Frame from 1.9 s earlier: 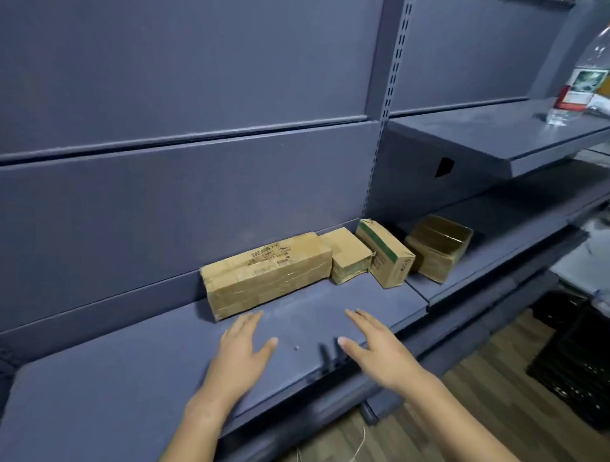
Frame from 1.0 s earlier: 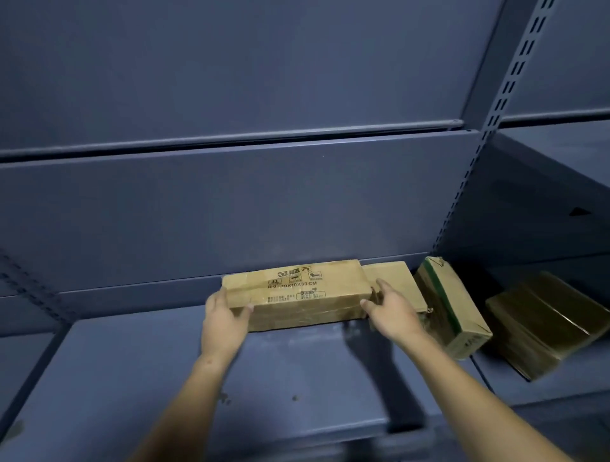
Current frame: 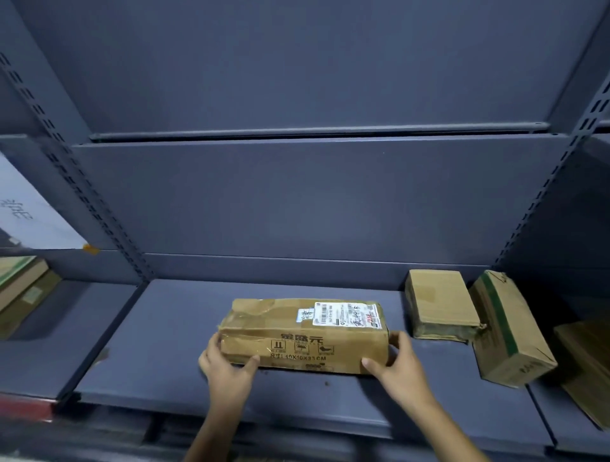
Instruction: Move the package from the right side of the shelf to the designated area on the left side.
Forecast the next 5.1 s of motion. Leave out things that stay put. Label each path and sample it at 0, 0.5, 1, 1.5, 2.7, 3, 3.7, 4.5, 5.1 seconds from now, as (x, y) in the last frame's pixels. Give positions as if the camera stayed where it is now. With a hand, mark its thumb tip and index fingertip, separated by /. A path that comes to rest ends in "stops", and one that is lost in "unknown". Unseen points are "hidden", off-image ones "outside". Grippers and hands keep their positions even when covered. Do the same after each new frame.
long cardboard box: (303, 335) (296, 347) (289, 353) (286, 356) outside outside (7, 430) (32, 365) (38, 360)
left hand: (257, 362)/(223, 335) (251, 350)/(212, 334) (279, 353)/(249, 333) (302, 397)/(263, 360) outside outside outside outside outside
right hand: (362, 364)/(380, 339) (353, 403)/(377, 328) (339, 427)/(348, 366) (318, 432)/(320, 359) outside outside outside (22, 375)/(12, 338) outside/(17, 330)

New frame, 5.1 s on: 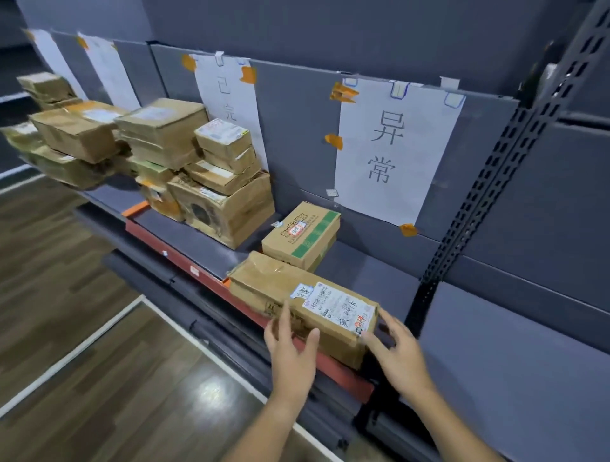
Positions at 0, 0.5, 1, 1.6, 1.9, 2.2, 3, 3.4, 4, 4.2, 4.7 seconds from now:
long cardboard box: (303, 307) (313, 295) stops
left hand: (316, 329)/(288, 297) (306, 340)/(294, 301) (372, 408)/(369, 358) outside outside outside outside outside outside outside outside
right hand: (361, 335)/(372, 305) (357, 345)/(378, 324) (443, 438)/(470, 397) outside unknown

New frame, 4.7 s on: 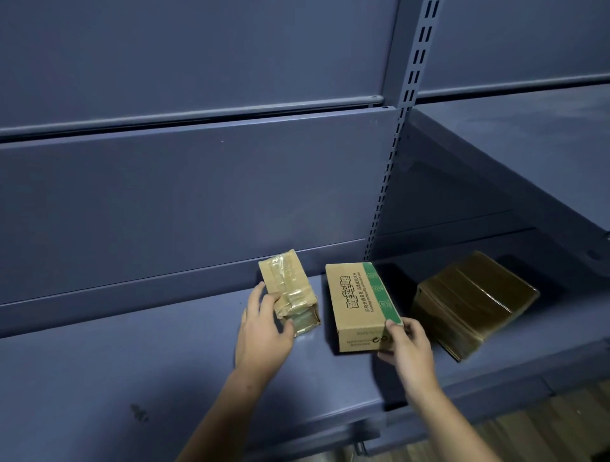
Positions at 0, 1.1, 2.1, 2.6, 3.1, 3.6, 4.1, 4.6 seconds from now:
small cardboard box: (289, 291) (269, 306) (277, 316) (286, 325) (286, 341) (235, 419) outside hidden
cardboard box with green stripe: (361, 306) (384, 312) (382, 307) (353, 313) (346, 317) (294, 336) outside outside
left hand: (289, 320)/(282, 296) (270, 327)/(245, 302) (269, 335)/(250, 309) (280, 341)/(260, 315) (287, 357)/(267, 332) (242, 457)/(196, 439) outside unknown
right hand: (390, 324)/(389, 321) (359, 364)/(346, 365) (389, 330)/(417, 323) (354, 338)/(381, 315) (356, 344)/(370, 312) (326, 365)/(324, 325) outside outside

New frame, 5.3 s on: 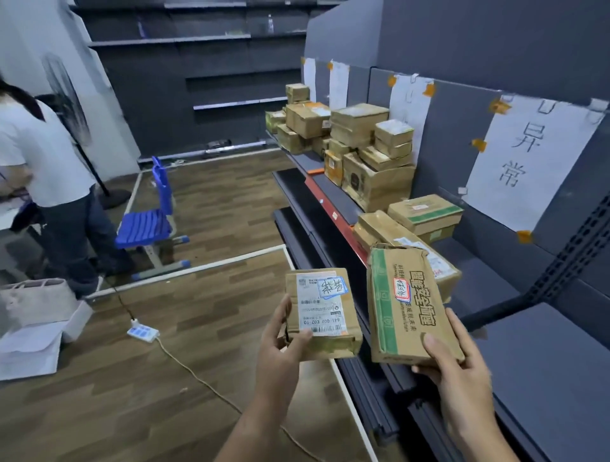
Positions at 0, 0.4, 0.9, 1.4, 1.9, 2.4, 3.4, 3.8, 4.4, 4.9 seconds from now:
small cardboard box: (323, 312) (382, 244) (450, 227) (476, 238) (471, 252) (464, 243) stops
cardboard box with green stripe: (412, 305) (462, 248) (492, 243) (497, 242) (508, 239) (483, 224) (278, 169) (267, 158) (289, 130) (301, 118)
left hand: (310, 329)/(293, 294) (368, 249)/(363, 219) (436, 219)/(443, 200) (467, 227)/(476, 213) (456, 238)/(466, 233) (429, 222)/(434, 210) (257, 194)/(260, 182) (235, 178)/(239, 189) (267, 145)/(268, 144) (281, 136)/(284, 130)
right hand: (421, 334)/(447, 306) (468, 283)/(497, 273) (497, 289)/(536, 287) (503, 293)/(545, 300) (509, 281)/(548, 288) (485, 260)/(519, 253) (280, 184)/(305, 186) (272, 176)/(285, 170) (291, 141)/(305, 138) (302, 133)/(313, 128)

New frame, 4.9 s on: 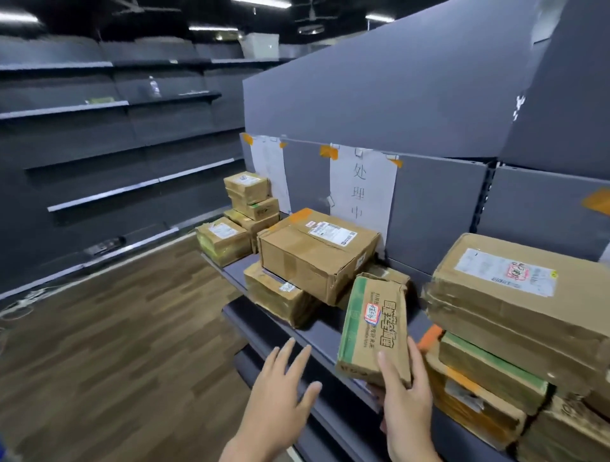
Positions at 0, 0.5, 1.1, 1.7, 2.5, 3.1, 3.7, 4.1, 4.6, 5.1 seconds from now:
cardboard box with green stripe: (375, 328) (363, 283) (364, 273) (354, 276) hidden hidden hidden hidden hidden hidden
left hand: (319, 376)/(308, 338) (307, 329)/(310, 302) (314, 320)/(323, 294) (361, 383)/(382, 353) unknown
right hand: (376, 355)/(401, 336) (370, 300)/(396, 298) (371, 284)/(402, 289) (382, 372)/(414, 358) unknown

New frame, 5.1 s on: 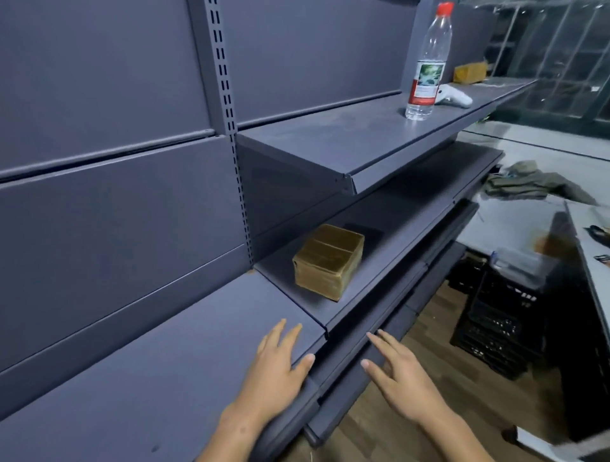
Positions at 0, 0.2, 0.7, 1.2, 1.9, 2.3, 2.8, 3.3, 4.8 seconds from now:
brown tape-wrapped box: (328, 261) (328, 261) (328, 259) (312, 271) (259, 322) (232, 344) (233, 350) (234, 361) hidden
left hand: (311, 349)/(299, 317) (330, 321)/(315, 295) (353, 286)/(334, 265) (318, 296)/(304, 273) (238, 343)/(229, 334) (228, 396)/(197, 382) (206, 379)/(182, 371) (224, 391)/(170, 393) unknown
right hand: (362, 356)/(367, 327) (362, 307)/(365, 286) (360, 257)/(363, 232) (351, 263)/(344, 243) (292, 294)/(285, 292) (286, 339)/(282, 322) (264, 334)/(260, 320) (269, 364)/(255, 325) unknown

